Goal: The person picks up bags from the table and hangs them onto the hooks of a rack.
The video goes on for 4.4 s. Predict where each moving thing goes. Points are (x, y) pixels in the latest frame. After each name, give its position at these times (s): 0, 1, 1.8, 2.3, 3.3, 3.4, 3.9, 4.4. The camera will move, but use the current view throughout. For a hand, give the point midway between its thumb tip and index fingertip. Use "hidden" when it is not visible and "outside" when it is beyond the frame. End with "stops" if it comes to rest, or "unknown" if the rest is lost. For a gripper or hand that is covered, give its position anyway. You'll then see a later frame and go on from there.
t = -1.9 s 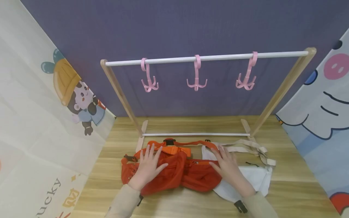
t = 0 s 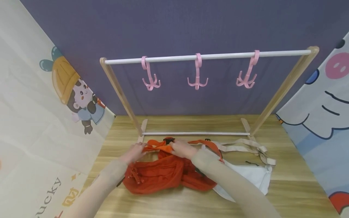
red-orange waist bag with orange strap: (154, 174) (154, 175) (155, 177) (154, 178) (152, 177) (153, 177) (159, 173) (162, 159)
left hand: (148, 149) (147, 152) (144, 146) (142, 142) (141, 137) (141, 138) (137, 133) (139, 121)
right hand: (171, 150) (167, 153) (165, 148) (160, 144) (157, 140) (158, 139) (158, 131) (161, 116)

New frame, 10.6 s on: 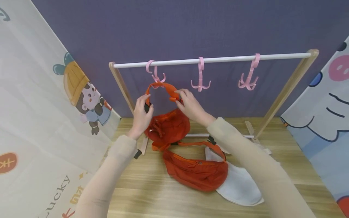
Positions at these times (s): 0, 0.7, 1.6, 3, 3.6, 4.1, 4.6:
left hand: (152, 99) (164, 111) (184, 131) (192, 145) (191, 146) (190, 152) (185, 156)
right hand: (177, 96) (188, 111) (205, 130) (212, 145) (213, 148) (212, 151) (213, 154)

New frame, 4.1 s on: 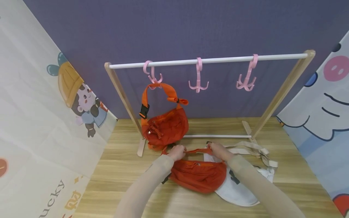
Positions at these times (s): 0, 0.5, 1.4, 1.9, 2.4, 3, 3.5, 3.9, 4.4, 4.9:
red-orange waist bag with orange strap: (197, 175) (197, 175) (195, 179) (193, 181) (191, 180) (191, 179) (194, 178) (196, 174) (201, 169) (205, 164)
left hand: (188, 153) (183, 157) (184, 157) (183, 153) (180, 148) (179, 144) (182, 144) (183, 143) (186, 138) (191, 129)
right hand: (211, 152) (211, 154) (210, 152) (210, 149) (210, 146) (209, 146) (209, 148) (210, 147) (214, 139) (217, 129)

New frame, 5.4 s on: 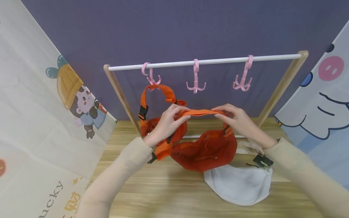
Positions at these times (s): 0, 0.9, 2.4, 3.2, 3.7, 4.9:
red-orange waist bag with orange strap: (206, 152) (208, 134) (206, 128) (203, 131) (201, 131) (200, 129)
left hand: (192, 114) (193, 92) (192, 88) (188, 91) (187, 94) (183, 101)
right hand: (216, 113) (217, 83) (211, 78) (208, 84) (207, 88) (212, 93)

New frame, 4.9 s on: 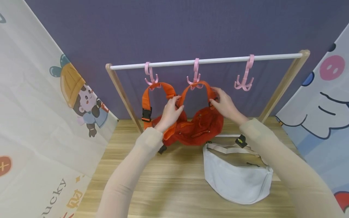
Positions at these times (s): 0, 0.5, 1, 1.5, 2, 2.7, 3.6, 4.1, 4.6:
left hand: (184, 100) (183, 104) (189, 115) (194, 126) (205, 136) (215, 149) (219, 153) (218, 153) (216, 156)
right hand: (213, 92) (216, 97) (220, 104) (226, 113) (232, 123) (242, 137) (252, 146) (257, 148) (259, 152)

